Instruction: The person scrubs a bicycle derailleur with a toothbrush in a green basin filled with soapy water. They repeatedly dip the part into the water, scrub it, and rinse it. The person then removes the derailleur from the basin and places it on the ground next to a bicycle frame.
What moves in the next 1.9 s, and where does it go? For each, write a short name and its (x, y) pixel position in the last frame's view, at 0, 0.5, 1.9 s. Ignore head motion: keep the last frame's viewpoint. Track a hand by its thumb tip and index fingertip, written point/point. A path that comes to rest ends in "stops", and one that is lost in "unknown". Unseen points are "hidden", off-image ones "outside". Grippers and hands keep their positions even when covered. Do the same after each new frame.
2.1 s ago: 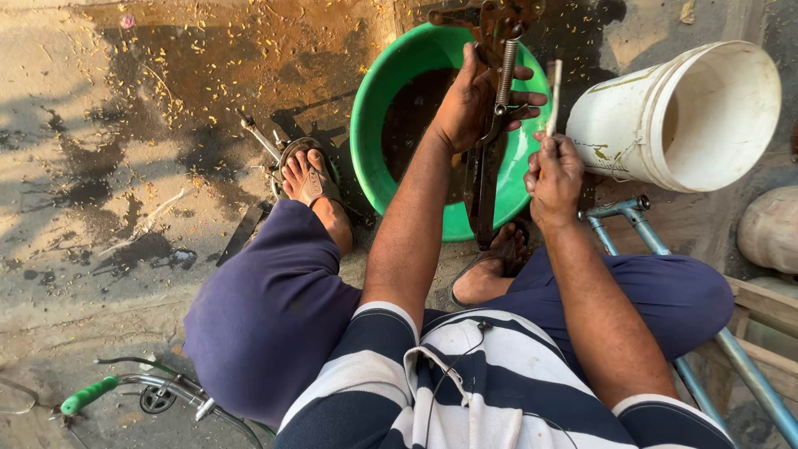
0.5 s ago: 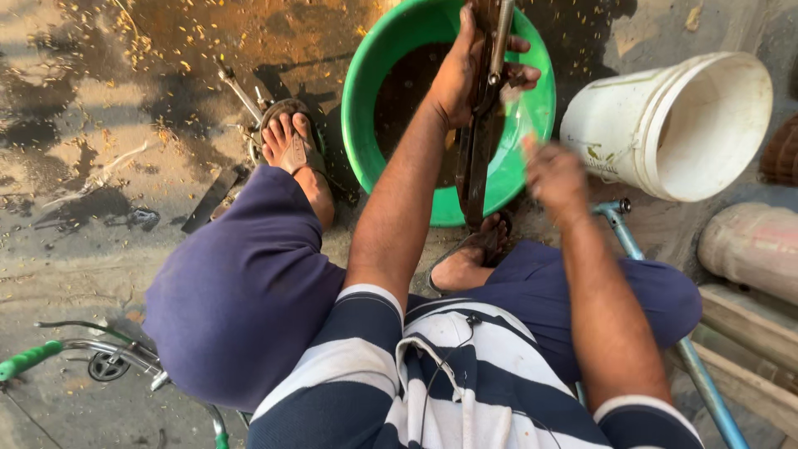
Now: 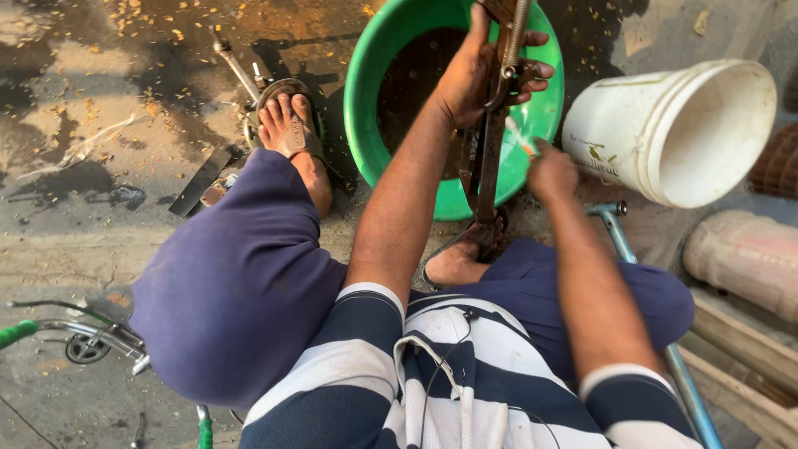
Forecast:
rusty metal bicycle stand with spring: (496, 94) (515, 87) (571, 47)
white and orange toothbrush: (525, 142) (558, 136) (619, 146)
left hand: (472, 12)/(544, 40) (499, 21)/(561, 43) (566, 7)/(611, 20)
right hand: (536, 161)/(535, 150) (575, 159)/(573, 136) (599, 180)/(643, 156)

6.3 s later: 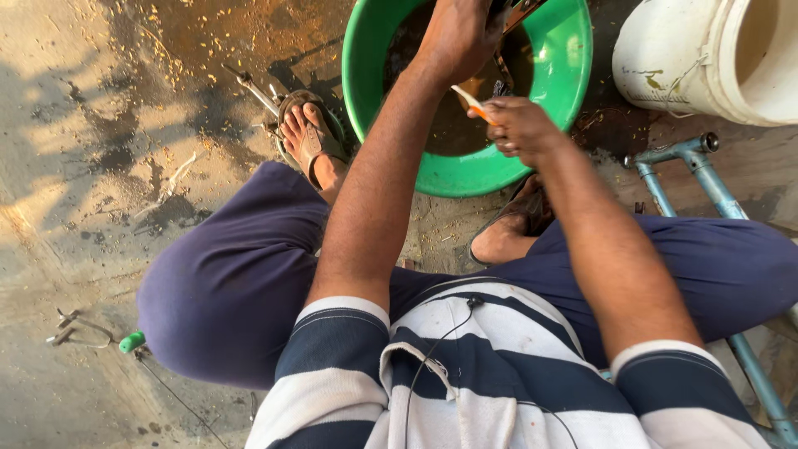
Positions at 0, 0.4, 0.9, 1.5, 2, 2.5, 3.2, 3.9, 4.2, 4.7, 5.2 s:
rusty metal bicycle stand with spring: hidden (502, 25) (511, 15) outside outside (453, 3) (434, 40) (435, 41) (432, 45) (435, 40) (431, 19)
white and orange toothbrush: (478, 109) (481, 101) (482, 105) (488, 86) (503, 113) (475, 97) (451, 97) (481, 112) (463, 118) (457, 114) (468, 108)
right hand: (486, 113)/(472, 118) (495, 115)/(489, 113) (501, 120)/(495, 114) (499, 112)/(502, 105) (514, 136)/(520, 130) (485, 120)/(481, 104) (468, 125)/(467, 104) (475, 125)/(483, 102) (469, 138)/(477, 113) (457, 139)/(467, 118) (465, 130)/(474, 112)

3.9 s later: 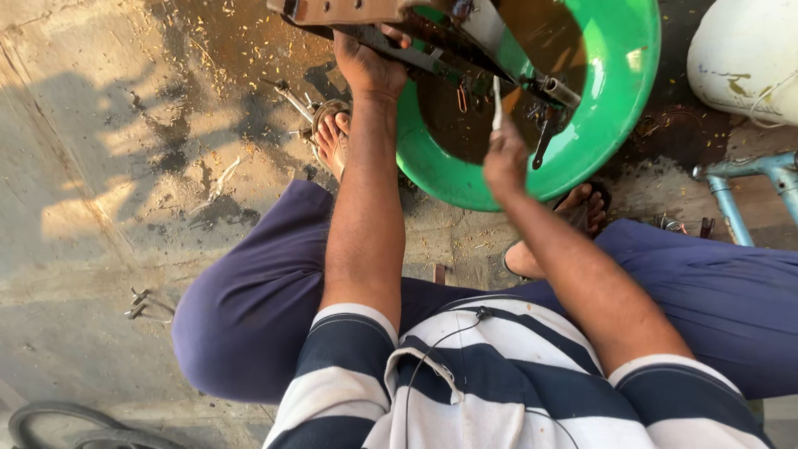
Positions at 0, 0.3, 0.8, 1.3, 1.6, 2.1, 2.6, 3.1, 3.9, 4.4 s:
rusty metal bicycle stand with spring: (449, 40) (445, 44) (448, 39) (442, 20) (437, 6) outside outside outside outside outside
white and orange toothbrush: (497, 112) (479, 118) (472, 113) (486, 106) (511, 115) hidden hidden hidden hidden hidden
steel wool scrubber: (540, 114) (540, 114) (540, 114) (540, 114) (540, 114) (479, 124) (440, 211) (533, 223) hidden hidden
right hand: (491, 126)/(501, 102) (485, 139)/(494, 112) (472, 139)/(483, 118) (482, 130)/(492, 111) (495, 130)/(500, 113) (519, 119)/(509, 96) (525, 119)/(521, 82) (582, 3)/outside outside outside

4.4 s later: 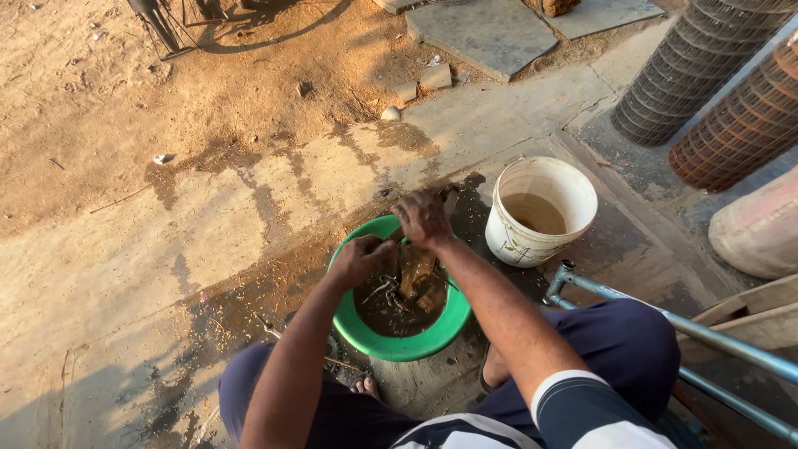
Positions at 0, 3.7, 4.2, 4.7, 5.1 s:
rusty metal bicycle stand with spring: (405, 237) hidden hidden hidden (405, 257)
white and orange toothbrush: hidden (423, 320) (444, 319) (442, 272) (453, 251)
right hand: (393, 208)/(400, 206) (427, 351)/(424, 331) (456, 327)/(452, 317) (449, 281)/(449, 269) (473, 274)/(464, 264)

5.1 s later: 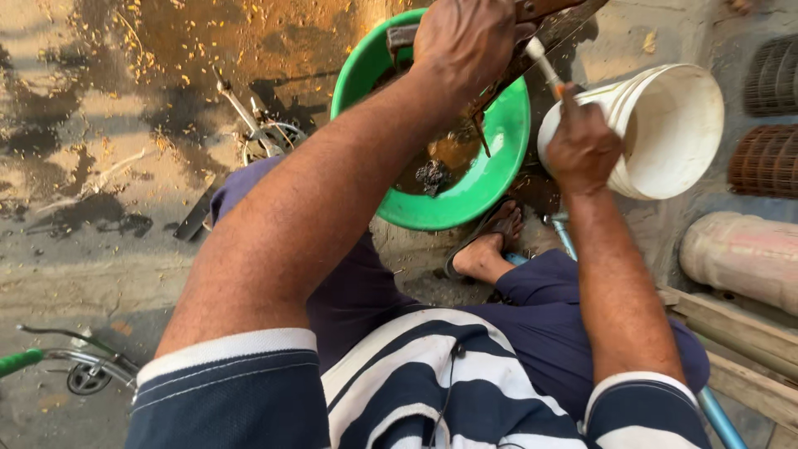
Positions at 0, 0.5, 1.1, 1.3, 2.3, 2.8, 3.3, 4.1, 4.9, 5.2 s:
rusty metal bicycle stand with spring: (511, 56) (521, 40) (522, 44) (515, 41) (527, 45) (514, 36) (521, 40) (518, 45) (490, 70) (481, 79)
white and orange toothbrush: (552, 77) (644, 34) (629, 69) (609, 91) (697, 70) (702, 78) (690, 60) (657, 72) (546, 122) (441, 199)
left hand: (495, 20)/(488, 27) (524, 31)/(480, 38) (499, 20)/(483, 25) (504, 11)/(480, 23) (526, 26)/(479, 26) (519, 29)/(472, 24) (523, 21)/(479, 28) (520, 19)/(485, 24) unknown
right hand: (556, 122)/(555, 104) (613, 79)/(617, 55) (615, 87)/(612, 63) (596, 98)/(589, 80) (594, 79)/(584, 71) (568, 81)/(556, 81) (579, 86)/(578, 70) (598, 92)/(593, 73) (528, 145)/(530, 134) (437, 190)/(436, 185)

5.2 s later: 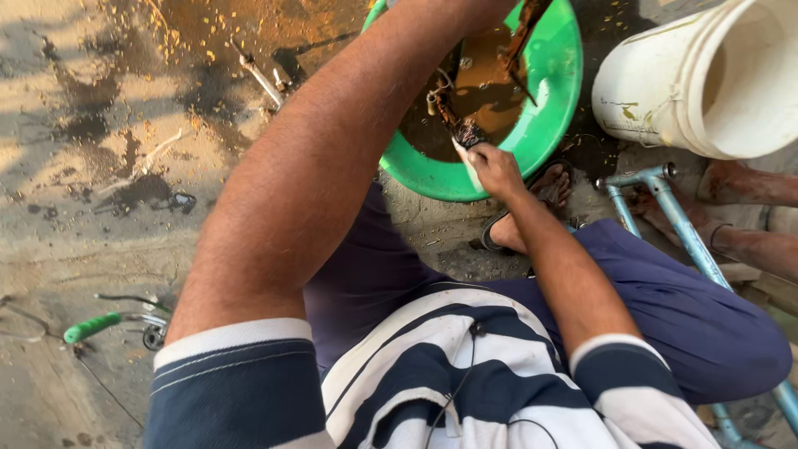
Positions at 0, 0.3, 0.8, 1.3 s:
rusty metal bicycle stand with spring: (514, 23) (503, 34) (546, 6) outside
steel wool scrubber: (468, 132) (463, 148) (494, 142) (705, 27)
right hand: (473, 153)/(473, 147) (466, 159)/(463, 136) (483, 142)/(482, 133) (633, 42)/(623, 22)

